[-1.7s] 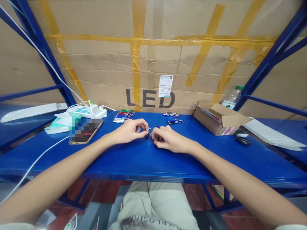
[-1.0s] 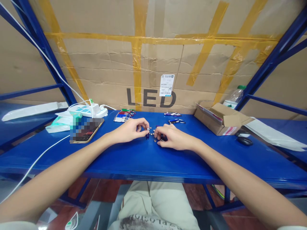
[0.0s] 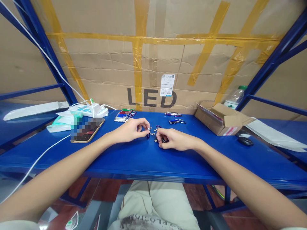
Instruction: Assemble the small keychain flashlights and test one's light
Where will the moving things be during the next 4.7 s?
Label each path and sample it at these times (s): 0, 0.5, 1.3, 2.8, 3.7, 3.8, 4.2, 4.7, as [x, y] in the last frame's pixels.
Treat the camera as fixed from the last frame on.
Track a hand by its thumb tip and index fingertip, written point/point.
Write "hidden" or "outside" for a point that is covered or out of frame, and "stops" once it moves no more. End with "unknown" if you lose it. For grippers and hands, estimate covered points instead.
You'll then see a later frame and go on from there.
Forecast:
right hand: [161, 146]/[160, 143] [160, 146]/[162, 142] [166, 143]/[163, 140] [165, 142]/[162, 140] [161, 139]/[160, 138] [161, 139]/[160, 138] [161, 141]/[158, 136] [162, 141]/[157, 138]

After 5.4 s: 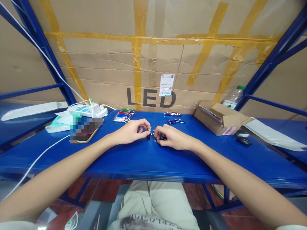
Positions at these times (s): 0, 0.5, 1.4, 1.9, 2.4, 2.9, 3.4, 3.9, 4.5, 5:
right hand: [160, 141]/[156, 139] [159, 135]/[157, 130] [155, 133]/[154, 127] [154, 134]/[153, 127] [154, 134]/[153, 128] [154, 133]/[153, 129] [156, 130]/[154, 128] [157, 136]/[155, 133] [158, 143]/[153, 139] [157, 144]/[153, 140]

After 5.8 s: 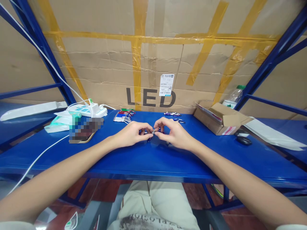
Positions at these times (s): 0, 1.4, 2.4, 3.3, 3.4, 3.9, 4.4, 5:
silver button battery: hidden hidden hidden [159, 139] [159, 139] [155, 130] [154, 132] hidden
right hand: [156, 133]/[156, 130] [155, 133]/[154, 131] [162, 133]/[159, 132] [163, 140]/[160, 138] [163, 139]/[160, 138] [156, 131]/[157, 129] [155, 133]/[155, 128] [155, 132]/[155, 130]

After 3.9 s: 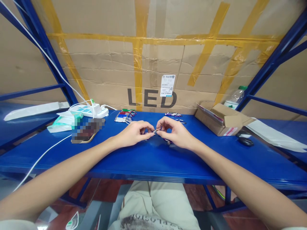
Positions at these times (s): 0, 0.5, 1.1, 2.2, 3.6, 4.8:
right hand: [157, 132]/[158, 129] [156, 134]/[156, 129] [156, 132]/[156, 130] [162, 128]/[163, 129] [159, 137]/[159, 140] [160, 132]/[158, 133]

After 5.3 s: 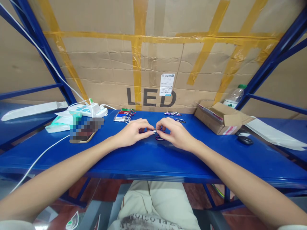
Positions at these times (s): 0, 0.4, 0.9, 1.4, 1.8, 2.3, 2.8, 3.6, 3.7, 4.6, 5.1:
left hand: [154, 133]/[156, 131] [153, 133]/[156, 132] [153, 133]/[155, 131] [154, 132]/[156, 133] [153, 132]/[154, 137] [154, 134]/[153, 136] [154, 135]/[154, 135] [153, 133]/[154, 131] stops
right hand: [159, 131]/[159, 132] [159, 132]/[158, 133] [159, 132]/[159, 131] [158, 133]/[157, 136] [157, 134]/[155, 138] [157, 135]/[156, 138] [156, 134]/[158, 133] [155, 131]/[159, 126] [154, 131]/[158, 127] [158, 132]/[151, 131] [155, 131]/[157, 127]

